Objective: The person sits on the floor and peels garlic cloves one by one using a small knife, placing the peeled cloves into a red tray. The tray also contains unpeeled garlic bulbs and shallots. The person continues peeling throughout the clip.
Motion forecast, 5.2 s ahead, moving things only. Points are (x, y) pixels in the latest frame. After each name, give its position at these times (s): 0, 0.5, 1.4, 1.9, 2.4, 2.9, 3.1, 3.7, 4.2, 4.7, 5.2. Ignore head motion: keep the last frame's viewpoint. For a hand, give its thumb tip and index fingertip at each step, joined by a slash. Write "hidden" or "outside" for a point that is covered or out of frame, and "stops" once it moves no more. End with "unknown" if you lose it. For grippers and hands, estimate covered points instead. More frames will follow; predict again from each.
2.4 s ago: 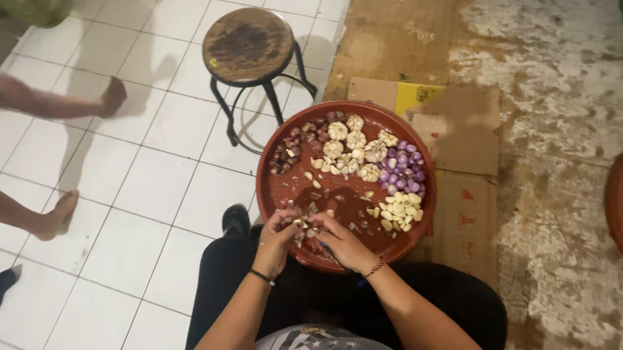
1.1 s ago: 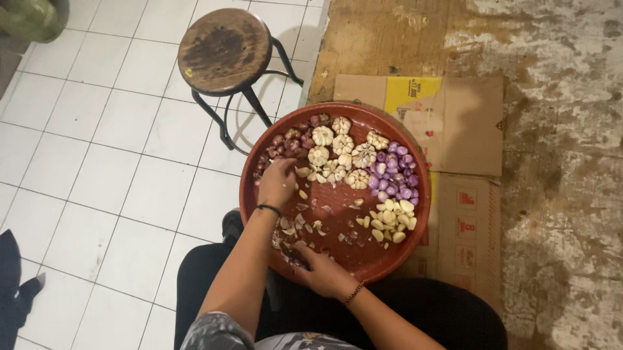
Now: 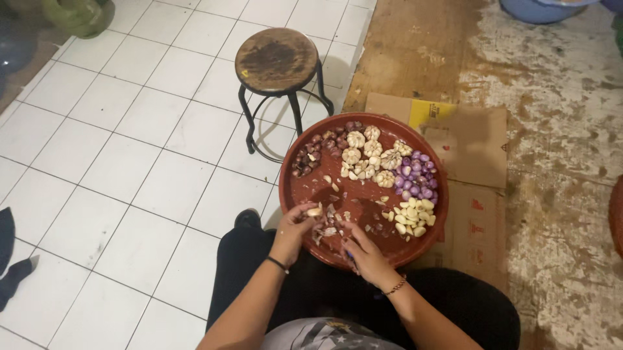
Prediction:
small blue-handled knife: (348, 255) (346, 274) (344, 235) (355, 233) (345, 232) (335, 231) (336, 229) hidden hidden (336, 227) (353, 253)
plump garlic clove: (313, 211) (323, 231) (328, 238) (330, 240) (323, 229) (326, 230) (329, 233) (328, 229) stops
left hand: (315, 219)/(317, 207) (323, 237)/(322, 224) (336, 238)/(334, 236) (329, 235)/(335, 236) (324, 233)/(328, 222) (328, 234)/(329, 224) (332, 237)/(332, 227) (329, 233)/(330, 223) (329, 230)/(330, 221) (332, 233)/(331, 222) (327, 230)/(331, 217)
right hand: (346, 242)/(340, 223) (335, 246)/(333, 227) (338, 240)/(339, 240) (344, 233)/(340, 236) (337, 239)/(335, 228) stops

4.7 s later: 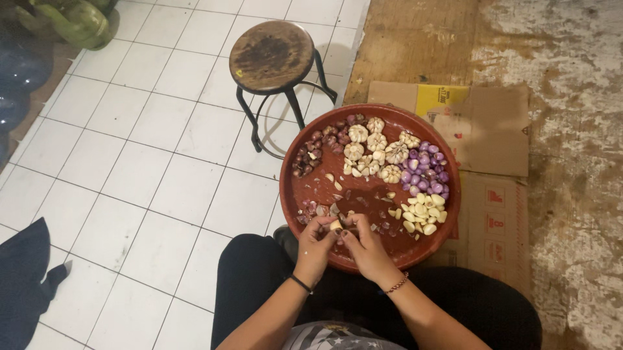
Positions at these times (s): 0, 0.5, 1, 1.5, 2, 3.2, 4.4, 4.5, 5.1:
small blue-handled knife: (343, 225) (360, 252) (362, 249) (368, 246) (339, 230) (343, 233) (353, 244) (352, 243) (341, 229)
left hand: (338, 230)/(337, 219) (333, 227)/(337, 213) (338, 231)/(338, 214) (323, 226)/(327, 215) (330, 229)/(329, 218) stops
right hand: (345, 234)/(346, 224) (352, 228)/(344, 228) (356, 224)/(350, 222) (357, 222)/(353, 220) (342, 238)/(339, 221) (343, 237)/(338, 221) (348, 231)/(342, 220) (348, 232)/(343, 220) (344, 235)/(338, 221)

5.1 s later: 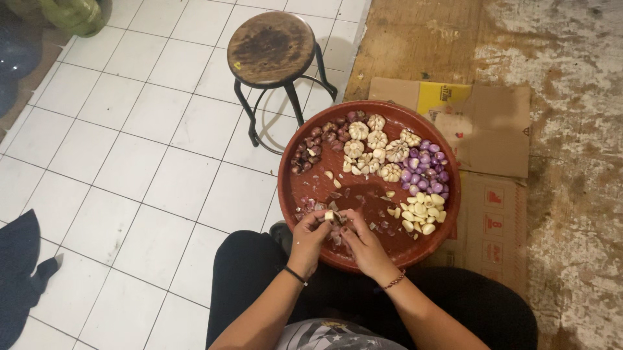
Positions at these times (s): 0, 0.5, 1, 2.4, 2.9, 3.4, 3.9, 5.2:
small blue-handled knife: (341, 225) (341, 221) (344, 221) (352, 219) (338, 224) (352, 239) (355, 242) hidden
plump garlic clove: (329, 215) (327, 217) (327, 218) (327, 219) (330, 222) (339, 224) (325, 216) (424, 205)
left hand: (330, 221)/(332, 213) (330, 221)/(329, 209) (327, 221)/(329, 211) (330, 224)/(330, 212) (335, 225)/(334, 213) (340, 229)/(337, 218) (323, 222)/(323, 210) (424, 216)/(425, 208)
right hand: (344, 231)/(339, 217) (346, 230)/(339, 215) (346, 228)/(340, 214) (348, 226)/(346, 209) (343, 233)/(343, 217) (349, 227)/(347, 221) (350, 226)/(346, 221) (332, 250)/(337, 238)

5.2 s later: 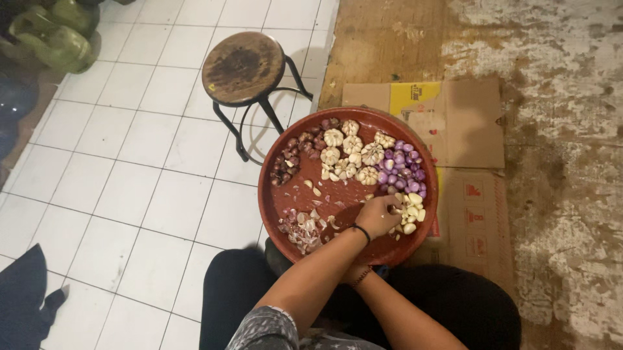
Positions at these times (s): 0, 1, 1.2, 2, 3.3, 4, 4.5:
small garlic clove: (316, 192) (310, 191) (309, 198) (306, 236) (313, 233) (318, 233) (321, 233)
left hand: (399, 219)/(401, 211) (312, 201)/(317, 196) (308, 196)/(311, 192) (304, 234)/(307, 231) (314, 232)/(316, 233) (316, 234)/(318, 231) (318, 236)/(320, 234)
right hand: (317, 261)/(321, 249) (316, 265)/(302, 250) (314, 263)/(306, 248) (314, 252)/(313, 231) (318, 242)/(321, 231) (321, 238)/(321, 233) (323, 239)/(323, 238)

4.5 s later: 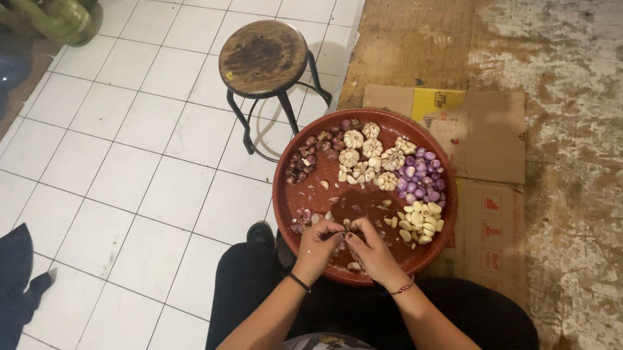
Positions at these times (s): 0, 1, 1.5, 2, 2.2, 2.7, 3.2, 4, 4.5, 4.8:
small blue-handled knife: hidden (363, 260) (369, 255) (341, 230) (341, 231) hidden hidden hidden hidden (360, 257)
small garlic clove: (346, 230) (345, 230) (333, 225) (337, 227) (336, 227) (335, 224) stops
left hand: (342, 233)/(343, 232) (344, 236)/(345, 226) (330, 225)/(338, 218) (333, 230)/(335, 226) (334, 230)/(335, 227) (334, 227)/(336, 222) (329, 223)/(335, 217) (334, 221)/(337, 219) stops
right hand: (348, 237)/(348, 236) (353, 232)/(349, 233) (359, 224)/(356, 225) (342, 240)/(342, 225) (341, 240)/(340, 225) (345, 236)/(343, 223) (348, 230)/(347, 217) (343, 234)/(343, 221) (345, 234)/(343, 226) (350, 231)/(345, 224)

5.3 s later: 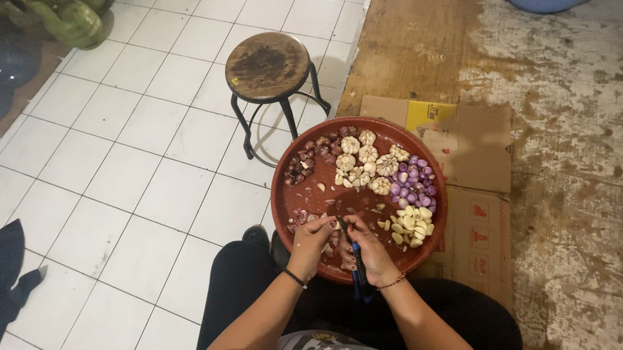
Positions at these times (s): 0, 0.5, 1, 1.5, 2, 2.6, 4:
small blue-handled knife: (357, 256) (356, 255) (347, 240) (340, 227) (341, 228) (349, 255) (346, 248)
right hand: (350, 229)/(342, 224) (349, 228)/(343, 224) (341, 239)/(340, 224) (341, 236)/(341, 223) stops

